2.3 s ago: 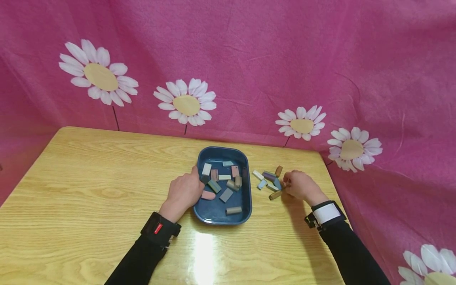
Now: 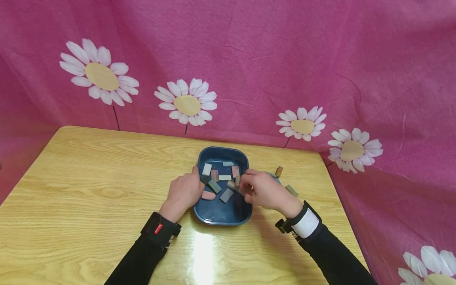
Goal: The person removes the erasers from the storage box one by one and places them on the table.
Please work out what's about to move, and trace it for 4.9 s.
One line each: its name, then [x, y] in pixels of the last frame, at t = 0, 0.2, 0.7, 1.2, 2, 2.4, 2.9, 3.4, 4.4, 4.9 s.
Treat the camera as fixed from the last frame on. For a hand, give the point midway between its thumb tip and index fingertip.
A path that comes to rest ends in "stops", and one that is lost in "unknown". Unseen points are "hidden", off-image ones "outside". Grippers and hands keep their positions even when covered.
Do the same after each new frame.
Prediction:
long gray-beige eraser: [244, 188] [258, 186] [272, 203] [271, 204] hidden hidden hidden hidden [275, 209] [275, 209]
gray-green eraser: [214, 186] [214, 186] [214, 186] [214, 186] [214, 186] [210, 185] [208, 183] [237, 163] [285, 192] [285, 196]
right hand: [247, 192] [258, 189] [271, 202] [270, 201] [229, 175] [213, 180] [213, 184] [236, 168] [280, 192] [263, 176]

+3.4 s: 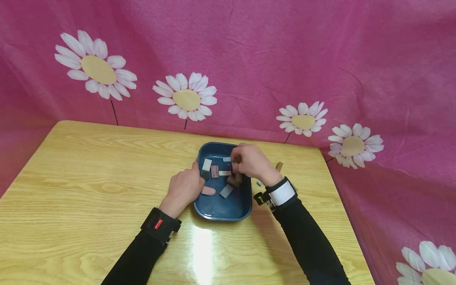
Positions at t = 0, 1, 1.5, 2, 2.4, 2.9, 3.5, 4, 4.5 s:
gray-green eraser: [237, 159] [285, 188] [284, 192] [284, 195] stops
left hand: [202, 169] [202, 169] [202, 170] [202, 170] [203, 171] [215, 160] [232, 165] [225, 166] [225, 168]
right hand: [236, 164] [280, 188] [263, 173] [249, 168] stops

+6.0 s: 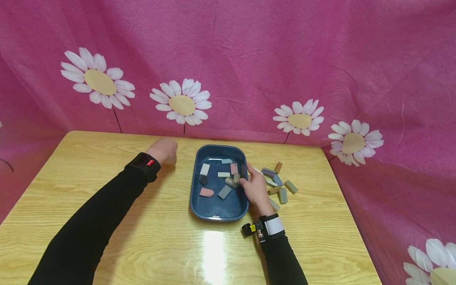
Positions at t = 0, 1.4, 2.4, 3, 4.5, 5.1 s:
flat blue-gray eraser: [224, 192] [224, 192] [229, 191] [225, 184] [172, 178] [172, 178]
left hand: [176, 157] [227, 184] [232, 196] [223, 190] [184, 166] [219, 177]

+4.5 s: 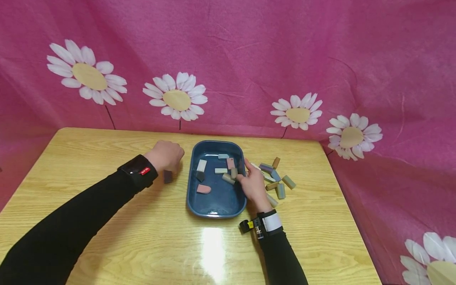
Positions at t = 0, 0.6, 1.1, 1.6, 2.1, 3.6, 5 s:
rounded pink eraser: [204, 189] [204, 189] [207, 189] [209, 188] [210, 189] [162, 170] [159, 171]
left hand: [180, 164] [216, 174] [218, 185] [217, 186] [216, 189] [171, 169] [240, 166]

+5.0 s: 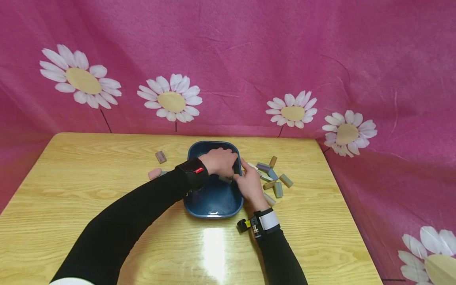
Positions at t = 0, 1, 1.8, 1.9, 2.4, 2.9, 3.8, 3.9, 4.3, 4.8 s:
short tan eraser: hidden [232, 170] [229, 171] [227, 168] [196, 145] [172, 157] [172, 161] stops
left hand: [237, 166] [234, 175] [228, 180] [225, 178] [201, 153] [180, 158] [178, 159] [182, 152] [213, 152] [235, 168]

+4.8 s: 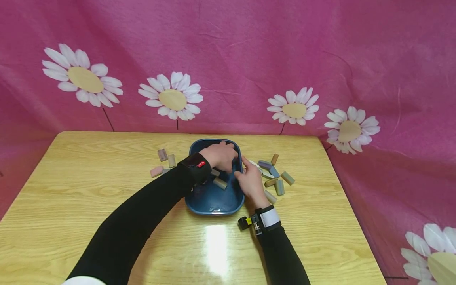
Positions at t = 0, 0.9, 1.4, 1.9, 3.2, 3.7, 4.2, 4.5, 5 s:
rectangular pink eraser: [228, 162] [229, 162] [226, 161] [191, 147] [136, 172] stops
left hand: [236, 166] [236, 169] [229, 169] [198, 152] [155, 163] [200, 159] [224, 179] [226, 184] [225, 186]

